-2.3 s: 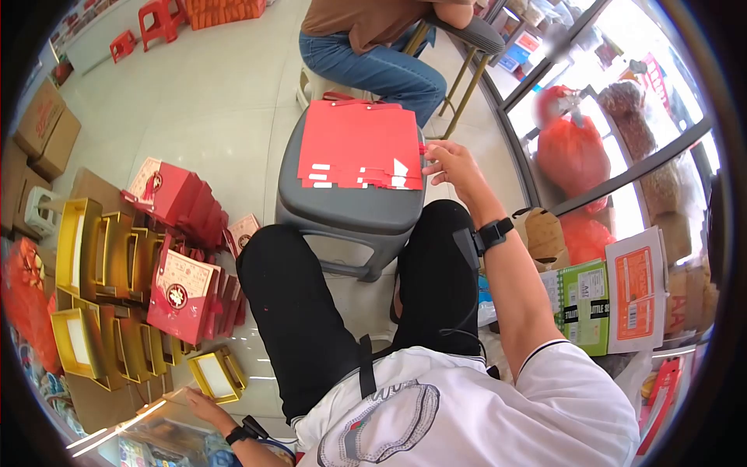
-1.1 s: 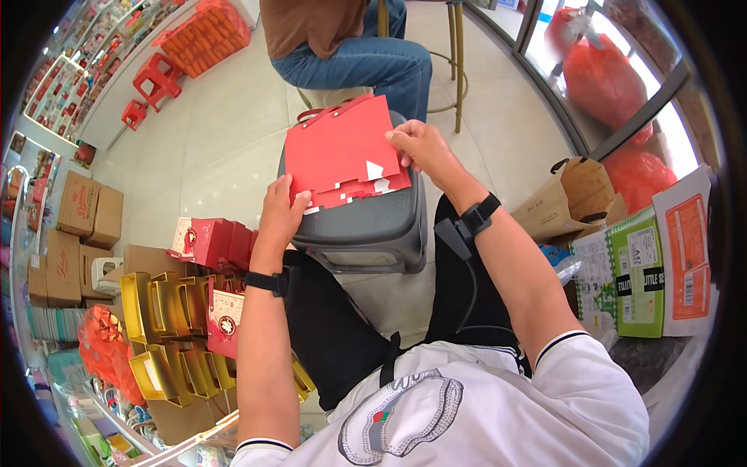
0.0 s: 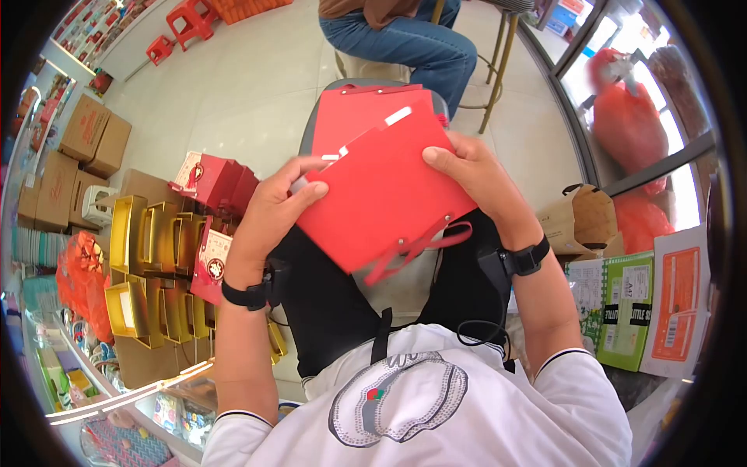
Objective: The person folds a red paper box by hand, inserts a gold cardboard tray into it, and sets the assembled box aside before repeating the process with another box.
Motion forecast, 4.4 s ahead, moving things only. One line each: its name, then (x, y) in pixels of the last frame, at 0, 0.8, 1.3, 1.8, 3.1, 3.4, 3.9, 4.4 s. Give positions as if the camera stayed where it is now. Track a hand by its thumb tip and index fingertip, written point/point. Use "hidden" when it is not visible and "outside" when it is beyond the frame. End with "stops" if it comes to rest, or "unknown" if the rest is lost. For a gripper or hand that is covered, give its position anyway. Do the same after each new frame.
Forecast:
red paper gift box: (379, 187) (375, 219) (377, 270) (377, 275) (381, 181) (383, 167) (384, 129) (394, 147)
left hand: (320, 180)/(317, 159) (330, 191)/(322, 171) (348, 231)/(345, 212) (346, 232)/(346, 217) (328, 203)/(339, 186) (335, 190)/(339, 175) (324, 135)/(327, 116) (340, 122)/(333, 100)
right hand: (429, 145)/(421, 139) (390, 174)/(389, 161) (401, 235)/(410, 241) (406, 261)/(396, 261) (435, 165)/(433, 144) (435, 162)/(439, 146) (438, 141)/(442, 107) (448, 120)/(439, 101)

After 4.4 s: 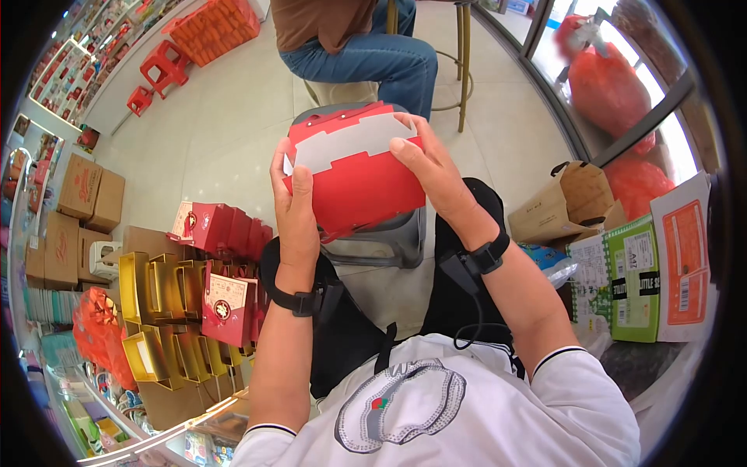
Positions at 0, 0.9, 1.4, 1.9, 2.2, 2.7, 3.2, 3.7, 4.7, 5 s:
red paper gift box: (354, 175) (364, 186) (362, 184) (364, 187) (368, 190) (367, 191) (345, 169) (366, 223) (400, 199) (396, 197)
left hand: (295, 165)/(289, 141) (302, 180)/(306, 151) (304, 170)/(310, 149) (316, 176)/(319, 164) (320, 179)/(325, 165) (336, 179)/(330, 170) (329, 215)/(286, 178) (371, 299)/(344, 208) (267, 177)/(264, 176) (248, 233)/(251, 227)
right hand: (396, 140)/(390, 120) (400, 155)/(387, 139) (400, 144)/(386, 136) (403, 156)/(390, 146) (400, 160)/(387, 150) (396, 165)/(384, 155) (415, 123)/(408, 120) (399, 161)/(390, 164) (415, 146)/(404, 146) (416, 140)/(406, 144)

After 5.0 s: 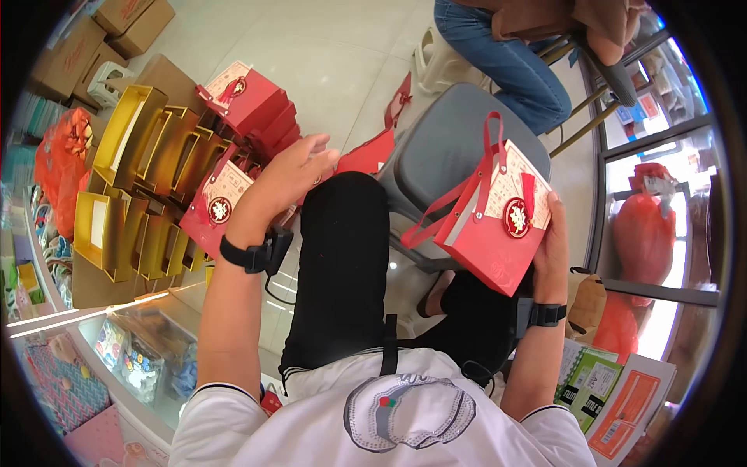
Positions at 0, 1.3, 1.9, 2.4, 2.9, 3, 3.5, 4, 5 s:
red paper gift box: (496, 219) (478, 230) (501, 248) (511, 252) (483, 257) (483, 253) (479, 255) (344, 121) hidden
gold cardboard tray: hidden (215, 304) (334, 229) (391, 229) (401, 206) (401, 202) hidden hidden hidden
left hand: (336, 152)/(328, 142) (212, 311)/(221, 308) (310, 228)/(316, 185) (387, 216)/(387, 176) (386, 188)/(385, 164) (386, 188)/(386, 165) (449, 243)/(451, 215) (316, 117)/(313, 104) (337, 115)/(324, 111)
right hand: (552, 193)/(536, 183) (527, 190)/(495, 187) (562, 211)/(538, 204) (575, 219)/(554, 211) (549, 221)/(526, 214) (550, 222)/(526, 213) (542, 210)/(517, 202) (531, 192)/(527, 177) (500, 208)/(503, 190)

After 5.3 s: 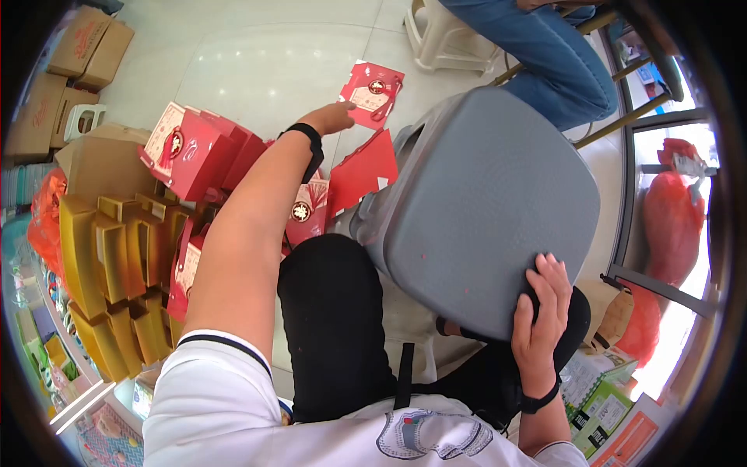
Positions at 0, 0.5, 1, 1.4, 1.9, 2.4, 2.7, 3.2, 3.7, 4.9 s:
red paper gift box: (362, 173) (367, 164) (352, 144) (361, 143) (343, 110) outside hidden hidden outside outside
flat red paper box: (372, 93) (372, 93) (372, 93) (375, 81) (359, 51) hidden hidden (574, 341) (568, 425) (568, 425)
left hand: (348, 124)/(352, 107) (389, 116)/(380, 125) (351, 101)/(327, 100) (353, 98)/(343, 100) (339, 54)/(327, 62) outside (636, 200)/(564, 199) unknown
right hand: (529, 298)/(531, 276) (529, 304)/(534, 285) (524, 308)/(531, 290) (529, 312)/(534, 295) (530, 293)/(533, 271) (532, 293)/(544, 270) (622, 307)/(597, 270) (558, 312)/(540, 305) (459, 381)/(439, 337) (528, 383)/(510, 351)

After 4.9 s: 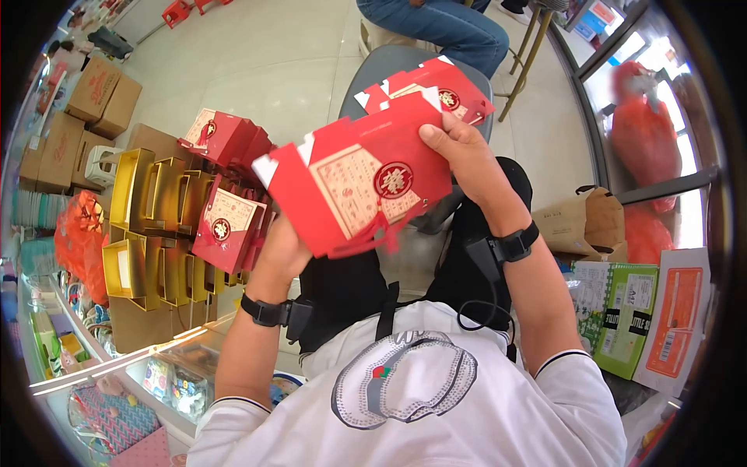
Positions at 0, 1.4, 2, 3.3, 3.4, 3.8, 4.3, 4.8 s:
red paper gift box: (360, 175) (399, 238) (424, 275) (381, 213) (383, 200) (393, 155) (415, 128) (427, 97)
left hand: (301, 191)/(326, 180) (352, 214)/(365, 169) (402, 255)/(393, 247) (294, 227)/(302, 184) (333, 219)/(324, 182) (346, 162)/(343, 144) (369, 189)/(364, 169) (381, 104)/(366, 83)
right hand: (421, 126)/(407, 125) (386, 200)/(390, 200) (418, 228)/(411, 226) (434, 170)/(426, 157) (437, 158)/(431, 141) (450, 164)/(441, 140) (474, 139)/(466, 122) (485, 109)/(481, 87)

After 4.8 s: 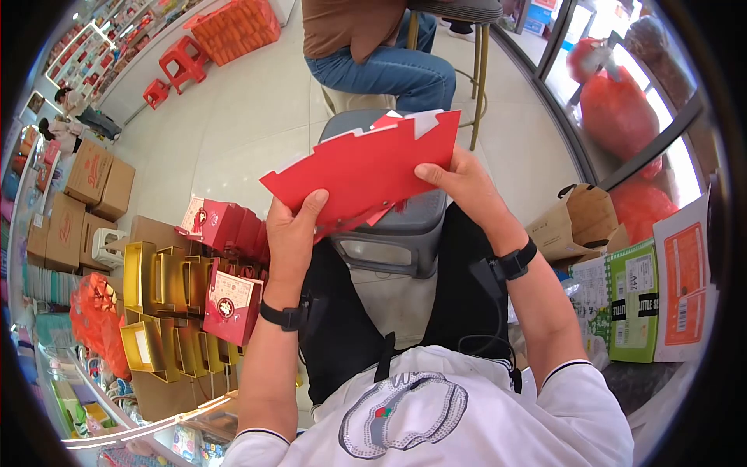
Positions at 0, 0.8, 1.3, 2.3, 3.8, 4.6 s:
red paper gift box: (364, 170) (369, 176) (375, 179) (377, 188) (359, 188) (360, 193)
left hand: (324, 190)/(311, 170) (327, 164)/(320, 151) (321, 169)/(315, 148) (322, 169)/(334, 163) (359, 221)/(315, 174) (349, 214)/(342, 185)
right hand: (417, 166)/(416, 142) (400, 147)/(404, 124) (415, 149)/(404, 131) (415, 138)/(405, 139) (380, 178)/(393, 131) (379, 198)/(379, 180)

